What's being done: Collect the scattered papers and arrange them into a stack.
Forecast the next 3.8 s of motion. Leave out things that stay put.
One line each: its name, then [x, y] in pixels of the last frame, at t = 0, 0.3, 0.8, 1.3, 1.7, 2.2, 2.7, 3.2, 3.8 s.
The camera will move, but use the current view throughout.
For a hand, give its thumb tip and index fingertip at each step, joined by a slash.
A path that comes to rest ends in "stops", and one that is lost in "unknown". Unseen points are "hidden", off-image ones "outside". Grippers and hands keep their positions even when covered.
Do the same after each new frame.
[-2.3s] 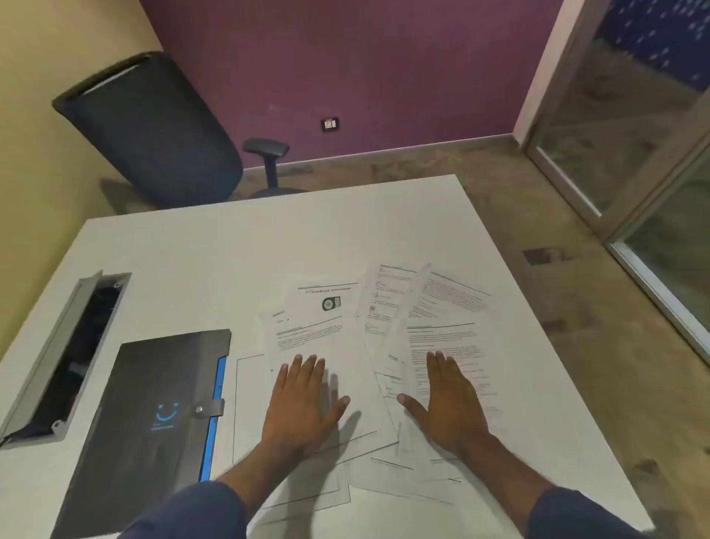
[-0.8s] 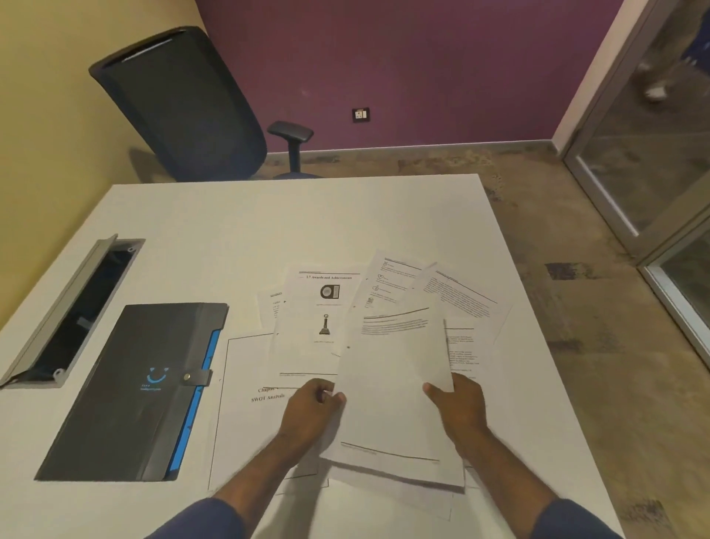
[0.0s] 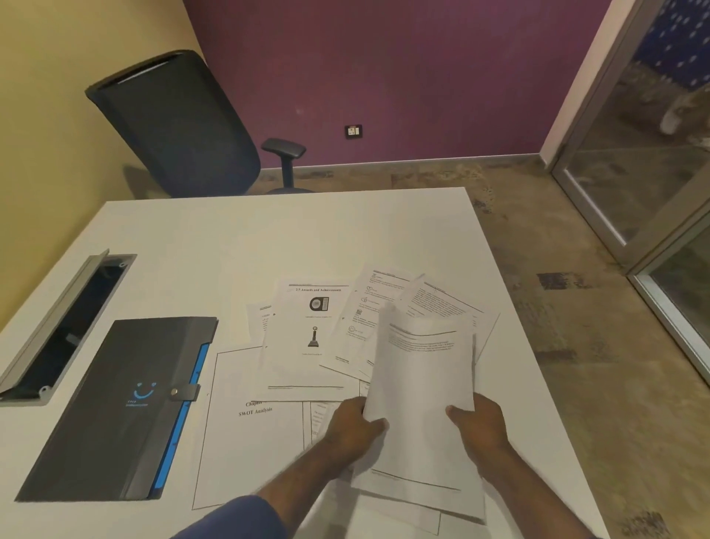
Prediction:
stack of white printed papers: [423, 406] [420, 384] [394, 376] [376, 387] [351, 402] [330, 385] [313, 361] [330, 397] [340, 400]
left hand: [384, 421]/[383, 417] [351, 373]/[347, 370] [286, 375]/[264, 374] [237, 424]/[234, 434] [222, 439]/[212, 442] [169, 396]/[168, 387] [193, 375]/[203, 359] [254, 403]/[279, 389] [303, 399]/[295, 368]
right hand: [448, 412]/[452, 398] [457, 397]/[459, 382] [426, 383]/[428, 373] [409, 391]/[410, 381] [386, 400]/[387, 387] [371, 385]/[368, 378] [366, 362]/[359, 351] [378, 379]/[371, 347] [378, 404]/[377, 369]

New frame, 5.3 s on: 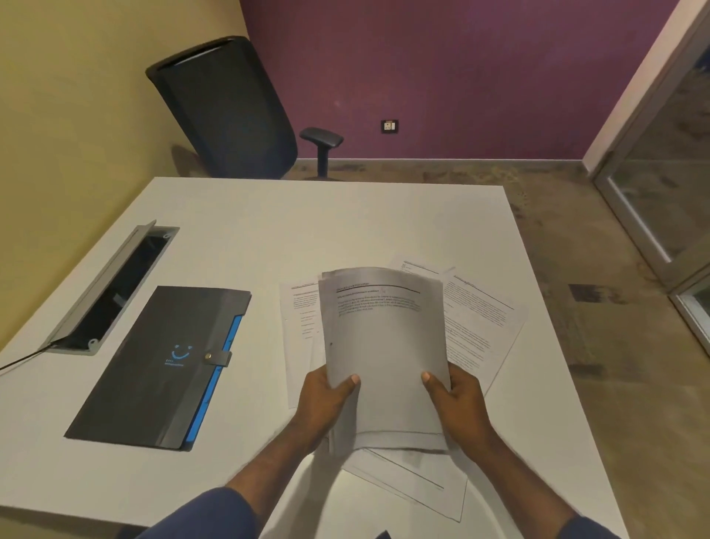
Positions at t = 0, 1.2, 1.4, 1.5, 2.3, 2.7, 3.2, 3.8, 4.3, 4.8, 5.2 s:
stack of white printed papers: [386, 359] [441, 362] [440, 357] [442, 356] [445, 356] [441, 328] [423, 350] [423, 361] [413, 366] [406, 331] [393, 282]
left hand: [357, 374]/[354, 365] [398, 352]/[394, 346] [398, 349]/[395, 344] [399, 352]/[394, 353] [368, 341]/[374, 340] [369, 330]/[368, 311] [361, 357]/[365, 351] [339, 363]/[348, 358] [355, 372]/[359, 352] [367, 317]/[369, 315] [348, 298]/[348, 272]
right hand: [426, 373]/[421, 363] [470, 372]/[477, 378] [464, 366]/[474, 365] [468, 366]/[481, 360] [480, 369]/[484, 353] [476, 351]/[482, 329] [458, 359]/[458, 342] [456, 370]/[457, 354] [440, 365]/[445, 351] [435, 330]/[431, 312] [431, 305]/[430, 273]

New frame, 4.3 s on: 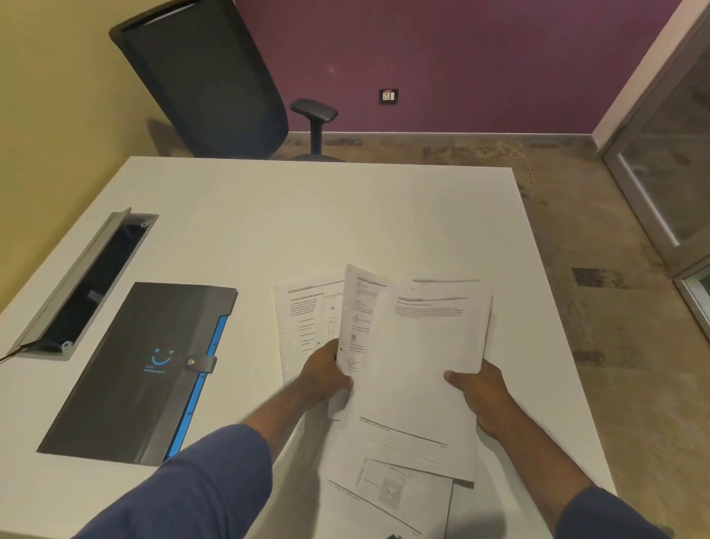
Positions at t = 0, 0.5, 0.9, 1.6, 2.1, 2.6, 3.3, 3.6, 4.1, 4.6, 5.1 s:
stack of white printed papers: [413, 374] [406, 343] [392, 294] [383, 274] [389, 312] [398, 327] [462, 318] [456, 326] [451, 341] [444, 349] [377, 367]
left hand: [349, 381]/[354, 358] [363, 328]/[365, 322] [341, 313]/[341, 279] [334, 292]/[322, 256] [351, 308]/[347, 273] [371, 353]/[365, 329] [371, 419]/[318, 376] [337, 379]/[328, 392] [320, 378]/[317, 359] [237, 317]/[245, 304] [324, 370]/[325, 355]
right hand: [442, 374]/[447, 357] [438, 343]/[435, 322] [435, 321]/[435, 283] [410, 301]/[425, 287] [418, 308]/[431, 290] [414, 352]/[428, 337] [480, 335]/[490, 324] [476, 341]/[487, 330] [471, 350]/[481, 337] [475, 355]/[478, 339] [433, 359]/[429, 337]

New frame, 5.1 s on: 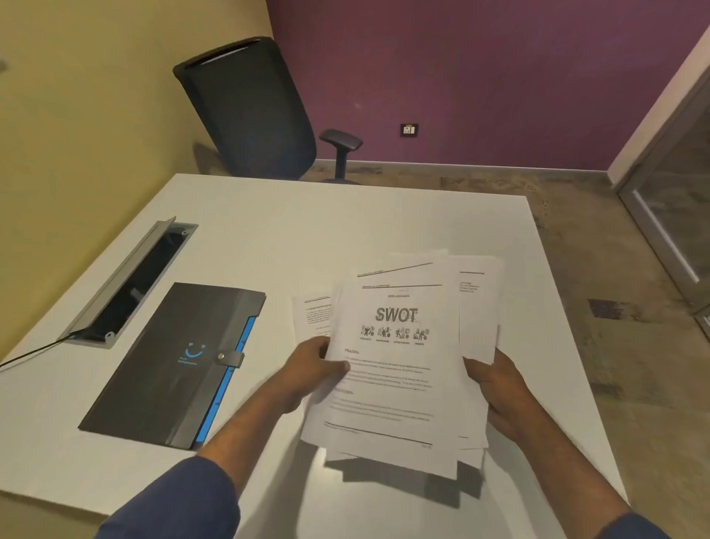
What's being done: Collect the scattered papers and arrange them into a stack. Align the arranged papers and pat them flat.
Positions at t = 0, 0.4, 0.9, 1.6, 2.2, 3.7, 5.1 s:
stack of white printed papers: [397, 365] [404, 375] [402, 312] [402, 335] [388, 341] [327, 337] [319, 297]
left hand: [347, 365]/[348, 352] [379, 353]/[381, 333] [368, 319]/[360, 287] [370, 335]/[365, 310] [346, 351]/[346, 348] [284, 347]/[287, 318] [268, 285]/[277, 276]
right hand: [450, 359]/[446, 340] [454, 346]/[439, 341] [435, 333]/[439, 319] [428, 348]/[433, 329] [418, 360]/[416, 349] [358, 344]/[360, 334] [346, 351]/[359, 331]

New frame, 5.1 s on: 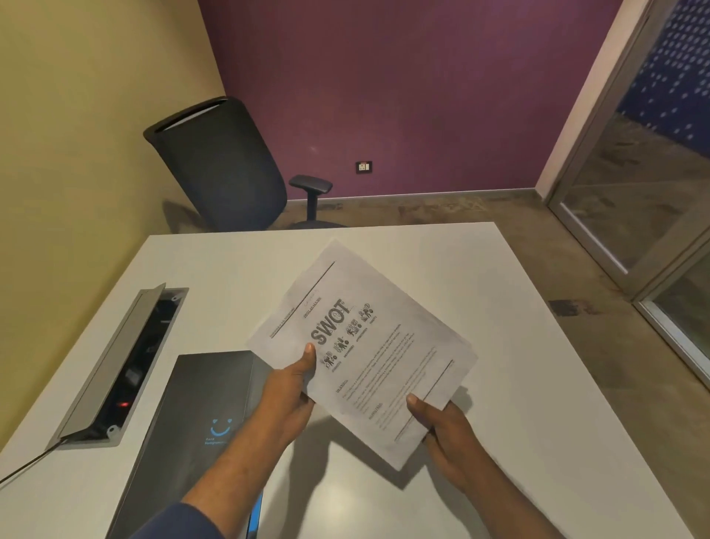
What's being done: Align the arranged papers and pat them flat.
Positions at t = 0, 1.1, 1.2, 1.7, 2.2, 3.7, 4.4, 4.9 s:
stack of white printed papers: [366, 350] [376, 385] [379, 366] [386, 380] [387, 389] [385, 405] [385, 403] [374, 396]
left hand: [316, 348]/[319, 336] [325, 377]/[328, 373] [325, 372]/[325, 359] [339, 406]/[338, 392] [332, 411]/[333, 399] [355, 385]/[360, 371] [352, 414]/[354, 398] [338, 382]/[340, 386]
right hand: [406, 400]/[407, 376] [430, 400]/[424, 391] [433, 387]/[432, 381] [431, 415]/[430, 428] [428, 440]/[430, 442] [417, 382]/[412, 371] [414, 423]/[406, 414] [412, 417]/[404, 405]

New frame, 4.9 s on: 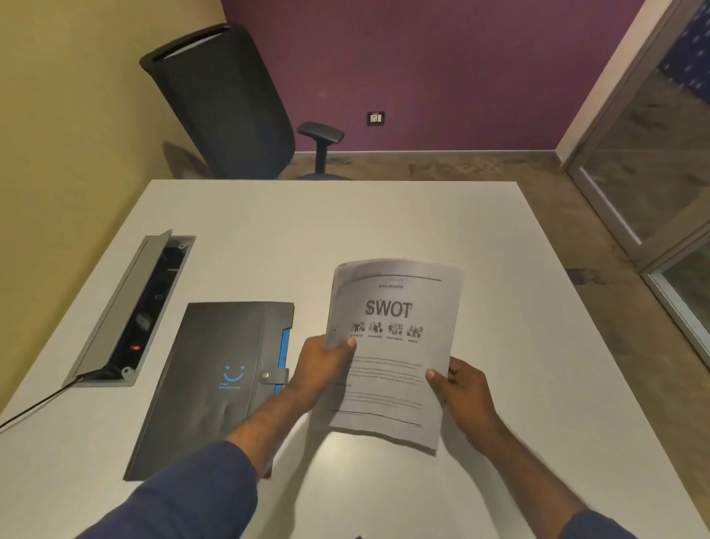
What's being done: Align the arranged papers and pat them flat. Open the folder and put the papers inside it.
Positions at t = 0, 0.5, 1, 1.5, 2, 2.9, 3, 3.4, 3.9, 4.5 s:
stack of white printed papers: [390, 350] [388, 371] [375, 377] [369, 376] [363, 346] [342, 364] [343, 363] [334, 348] [326, 288] [291, 228]
black expanding folder with blue dividers: [216, 382] [217, 380] [218, 379] [217, 379] [219, 381] [214, 383] [212, 382] [210, 365] [238, 351] [251, 353]
left hand: [356, 335]/[356, 339] [272, 375]/[264, 375] [285, 393]/[262, 377] [280, 391]/[289, 356] [293, 374]/[291, 363] [288, 395]/[256, 361] [280, 389]/[263, 355] [247, 352]/[251, 338] [235, 311]/[234, 306] [252, 316]/[252, 297]
right hand: [429, 372]/[421, 360] [428, 373]/[422, 372] [410, 378]/[409, 380] [404, 379]/[398, 374] [397, 362]/[393, 356] [380, 365]/[373, 357] [381, 365]/[373, 357] [376, 348]/[361, 340] [372, 294]/[358, 279] [338, 239]/[318, 213]

